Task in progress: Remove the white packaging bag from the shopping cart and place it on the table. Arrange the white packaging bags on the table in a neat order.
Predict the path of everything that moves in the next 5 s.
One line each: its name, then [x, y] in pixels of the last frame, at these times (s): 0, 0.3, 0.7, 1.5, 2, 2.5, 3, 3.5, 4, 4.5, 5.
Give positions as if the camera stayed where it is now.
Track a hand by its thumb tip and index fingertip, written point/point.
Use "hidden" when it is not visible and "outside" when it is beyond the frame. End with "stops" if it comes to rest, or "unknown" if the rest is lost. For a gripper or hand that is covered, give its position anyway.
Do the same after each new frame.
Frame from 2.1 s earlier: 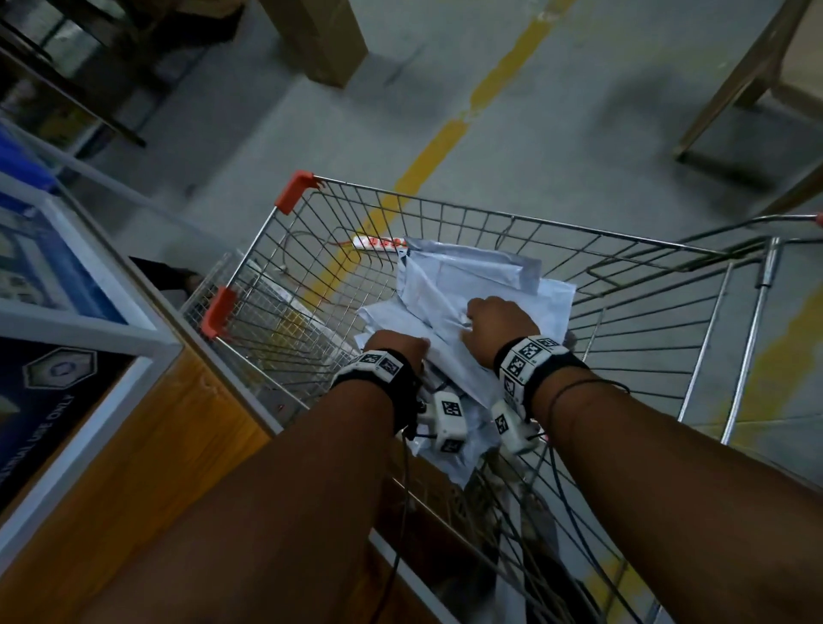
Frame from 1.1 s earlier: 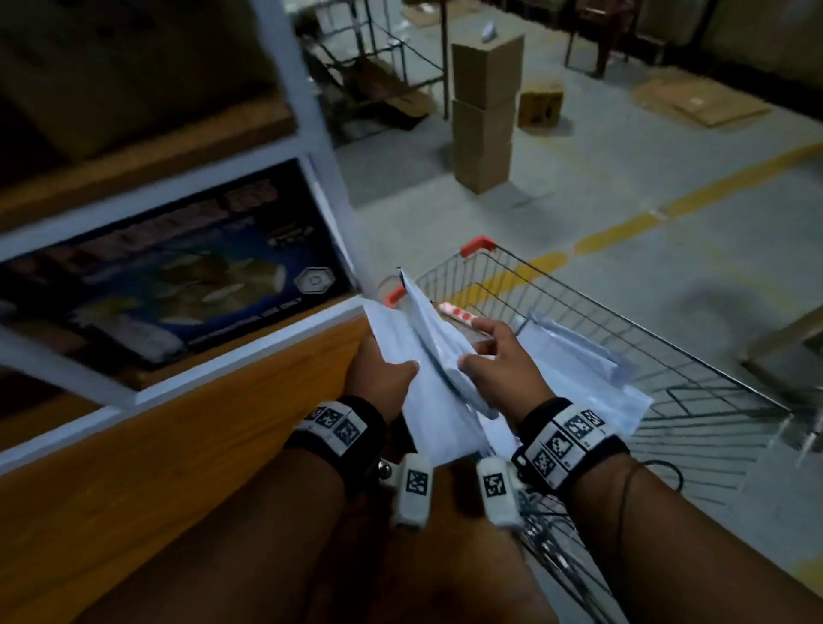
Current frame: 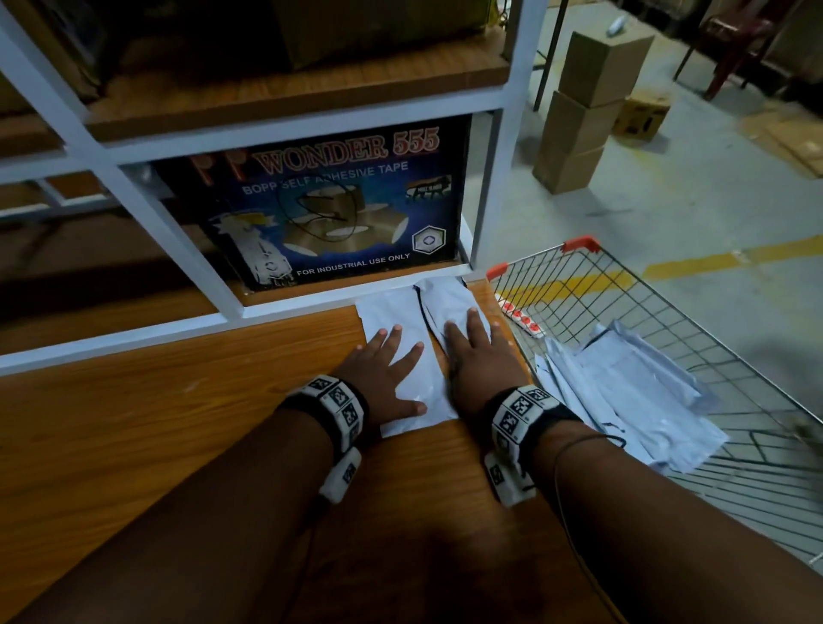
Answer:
flat white packaging bag: [401, 358] [401, 361] [405, 340] stops
white bag with black stripe: hidden hidden hidden hidden hidden [575, 389] [595, 385] [528, 314] [345, 368] [337, 364] [336, 357]
narrow white packaging bag: hidden hidden hidden [576, 377] [575, 340] [549, 332] [570, 325] [425, 279] [269, 358] [279, 373] [264, 353]
left hand: [425, 405]/[420, 342] [421, 412]/[419, 348] [484, 353]/[473, 338] [618, 368]/[595, 379] [651, 362]/[605, 367] [599, 356]/[557, 350] [608, 350]/[572, 339] [454, 302]/[409, 282] [274, 385]/[232, 382] [282, 439]/[277, 384] [296, 410]/[286, 358]
right hand: [451, 369]/[451, 319] [450, 367]/[455, 323] [521, 326]/[537, 297] [587, 397]/[609, 394] [617, 366]/[602, 367] [564, 401]/[585, 400] [635, 374]/[621, 391] [563, 310]/[563, 281] [336, 366]/[342, 336] [313, 432]/[304, 381] [325, 407]/[331, 361]

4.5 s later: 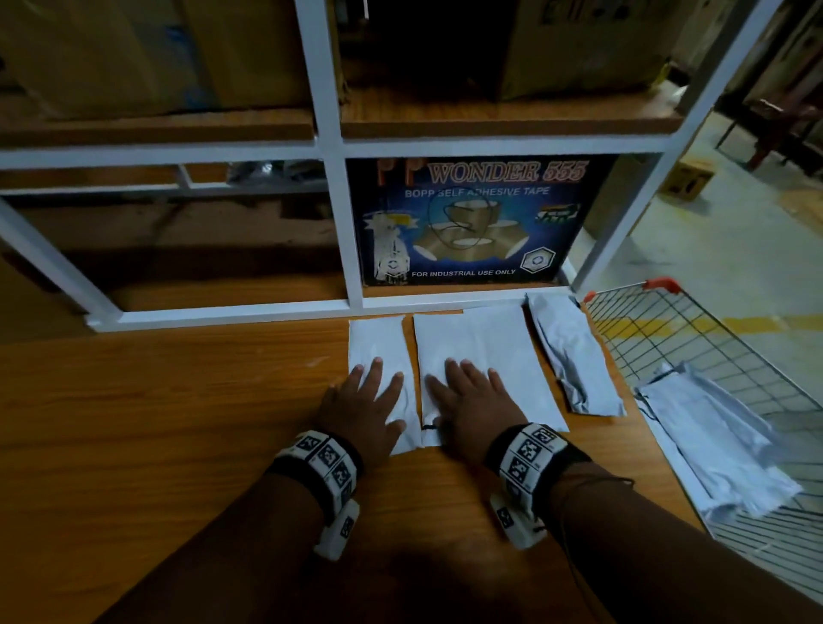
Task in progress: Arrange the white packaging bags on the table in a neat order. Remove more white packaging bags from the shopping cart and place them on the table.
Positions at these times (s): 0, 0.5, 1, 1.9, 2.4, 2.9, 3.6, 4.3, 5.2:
white bag with black stripe: [446, 360] [447, 353] [457, 343] stops
narrow white packaging bag: [383, 363] [379, 341] [380, 355] stops
plain white packaging bag: hidden hidden hidden [697, 413] [679, 416] [712, 413] [769, 400] [523, 347] [297, 379]
plain white packaging bag: hidden hidden hidden hidden hidden [692, 412] [773, 385] [452, 340] [230, 410]
left hand: [406, 420]/[402, 369] [431, 392]/[417, 346] [654, 380]/[622, 340] [667, 454]/[652, 441] unknown
right hand: [436, 417]/[429, 370] [454, 395]/[455, 354] [657, 388]/[654, 365] [727, 451]/[732, 440] [701, 446]/[716, 444] [722, 432]/[730, 442] [781, 397]/[765, 382] [530, 364]/[516, 334] [280, 423]/[300, 386]

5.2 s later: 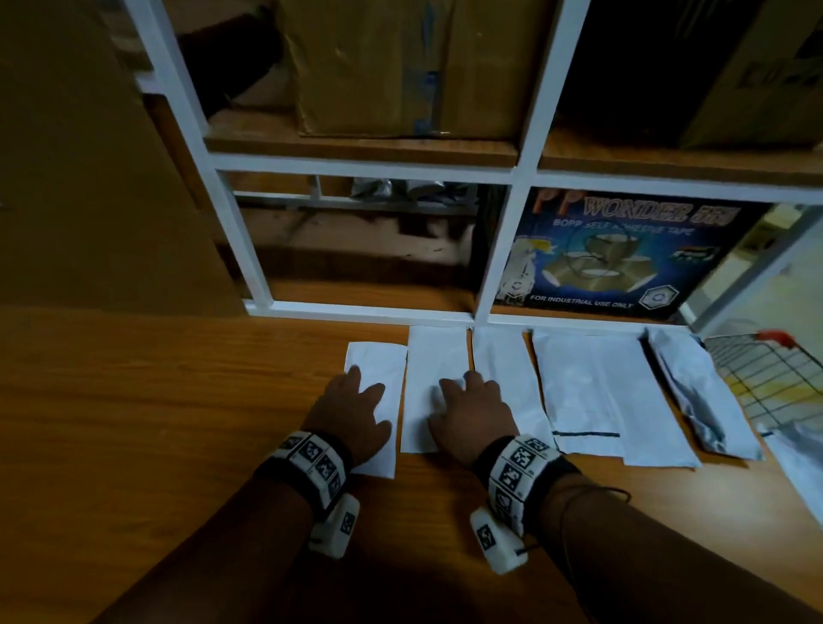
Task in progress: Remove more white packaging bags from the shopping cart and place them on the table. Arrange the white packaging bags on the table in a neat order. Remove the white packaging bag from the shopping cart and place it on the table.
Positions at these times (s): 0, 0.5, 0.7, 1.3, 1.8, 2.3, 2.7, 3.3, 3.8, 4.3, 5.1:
plain white packaging bag: [374, 399] [374, 377] [377, 371] [376, 361] stops
glossy white striped bag: hidden hidden hidden hidden hidden [812, 483] [812, 483] [792, 470] [808, 472] outside [731, 375]
white bag with black stripe: hidden hidden hidden hidden hidden hidden [798, 485] [747, 475] [768, 467] outside [676, 352]
left hand: [391, 421]/[378, 382] [395, 404]/[390, 363] [394, 399]/[393, 357] [512, 404]/[483, 387] [797, 444]/[746, 425] outside [798, 483]/[770, 471] [793, 534]/[734, 479] [805, 525]/[765, 494] outside [696, 390]/[616, 327]
right hand: [433, 416]/[444, 386] [420, 435]/[424, 388] [422, 436]/[427, 387] [517, 400]/[526, 371] [785, 444]/[784, 427] outside [804, 514]/[791, 506] [802, 510]/[804, 486] [805, 486]/[819, 486] outside [731, 401]/[739, 380]

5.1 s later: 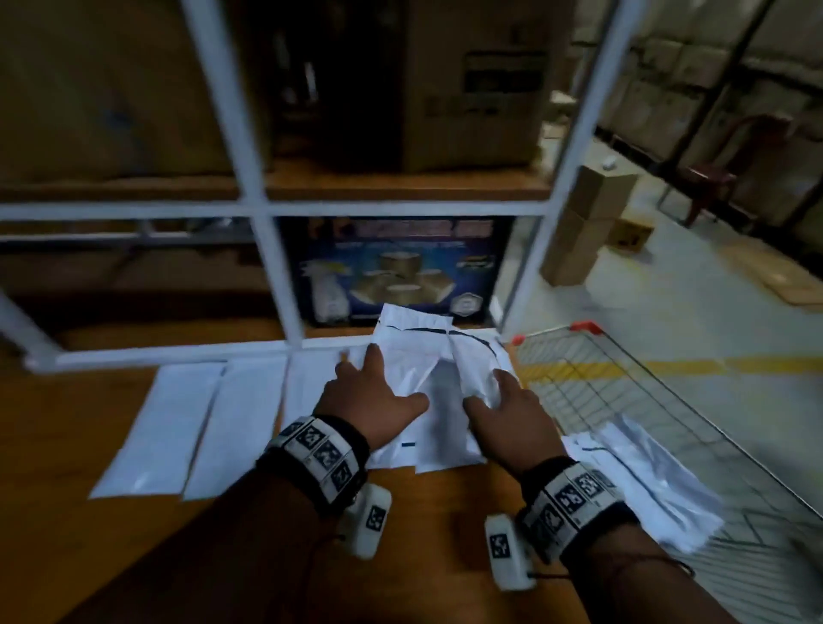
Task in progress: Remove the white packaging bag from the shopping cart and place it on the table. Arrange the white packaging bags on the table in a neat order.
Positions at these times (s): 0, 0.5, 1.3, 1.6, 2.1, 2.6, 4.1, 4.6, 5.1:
glossy white striped bag: [478, 373] [206, 425] [74, 420] [44, 427] [90, 419] [96, 434] stops
white bag with black stripe: [409, 360] [104, 427] outside outside [14, 426] [7, 431] stops
wrinkled white packaging bag: hidden hidden hidden hidden hidden hidden [701, 452] [674, 454] [652, 456]
left hand: [427, 395]/[375, 341] [117, 451]/[80, 411] [24, 430]/outside [29, 470]/[23, 423] [38, 471]/[42, 415] [43, 451]/[53, 412] [634, 496]/[608, 485] unknown
right hand: [467, 399]/[489, 377] [180, 438]/[221, 407] [17, 428]/[102, 408] [10, 483]/[30, 430] [45, 487]/[59, 426] [61, 441]/[88, 373] [683, 484]/[688, 478] unknown

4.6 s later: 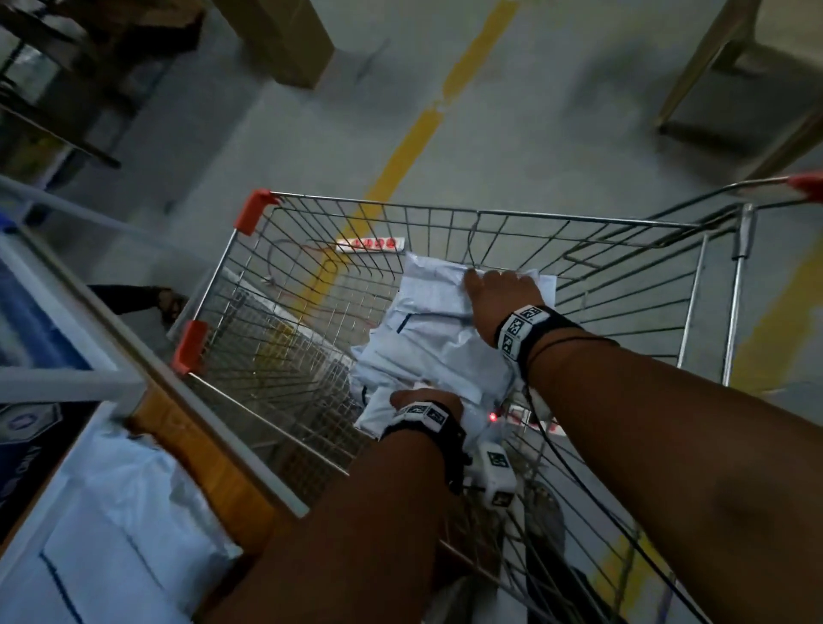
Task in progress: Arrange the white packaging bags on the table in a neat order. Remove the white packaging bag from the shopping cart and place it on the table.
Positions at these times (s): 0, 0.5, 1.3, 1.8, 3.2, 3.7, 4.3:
wrinkled white packaging bag: [440, 303] [437, 303] [348, 344] outside outside outside outside
small white packaging bag: hidden [386, 399] [289, 420] outside outside outside outside

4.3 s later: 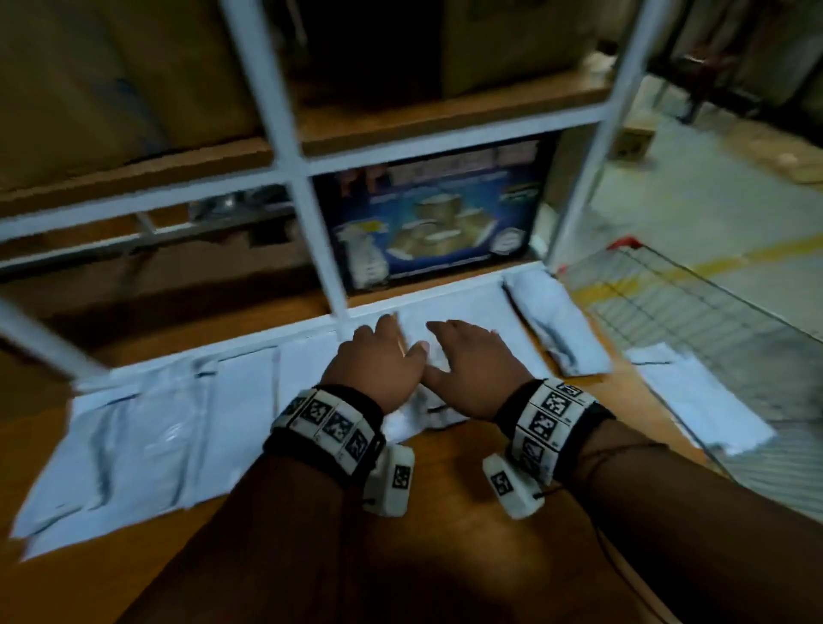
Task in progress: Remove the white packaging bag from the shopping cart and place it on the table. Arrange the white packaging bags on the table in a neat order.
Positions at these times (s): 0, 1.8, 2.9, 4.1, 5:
white packaging bag: hidden [642, 368] [654, 365] [572, 277] [208, 403]
white bag with black stripe: hidden [673, 374] [688, 383] [633, 284] [283, 390]
left hand: [425, 342]/[392, 325] [650, 382]/[631, 377] [665, 401]/[638, 356] [600, 300]/[551, 268] [230, 410]/[193, 394]
right hand: [415, 362]/[429, 327] [664, 406]/[689, 390] [663, 410]/[694, 390] [623, 296]/[630, 294] [255, 399]/[294, 370]

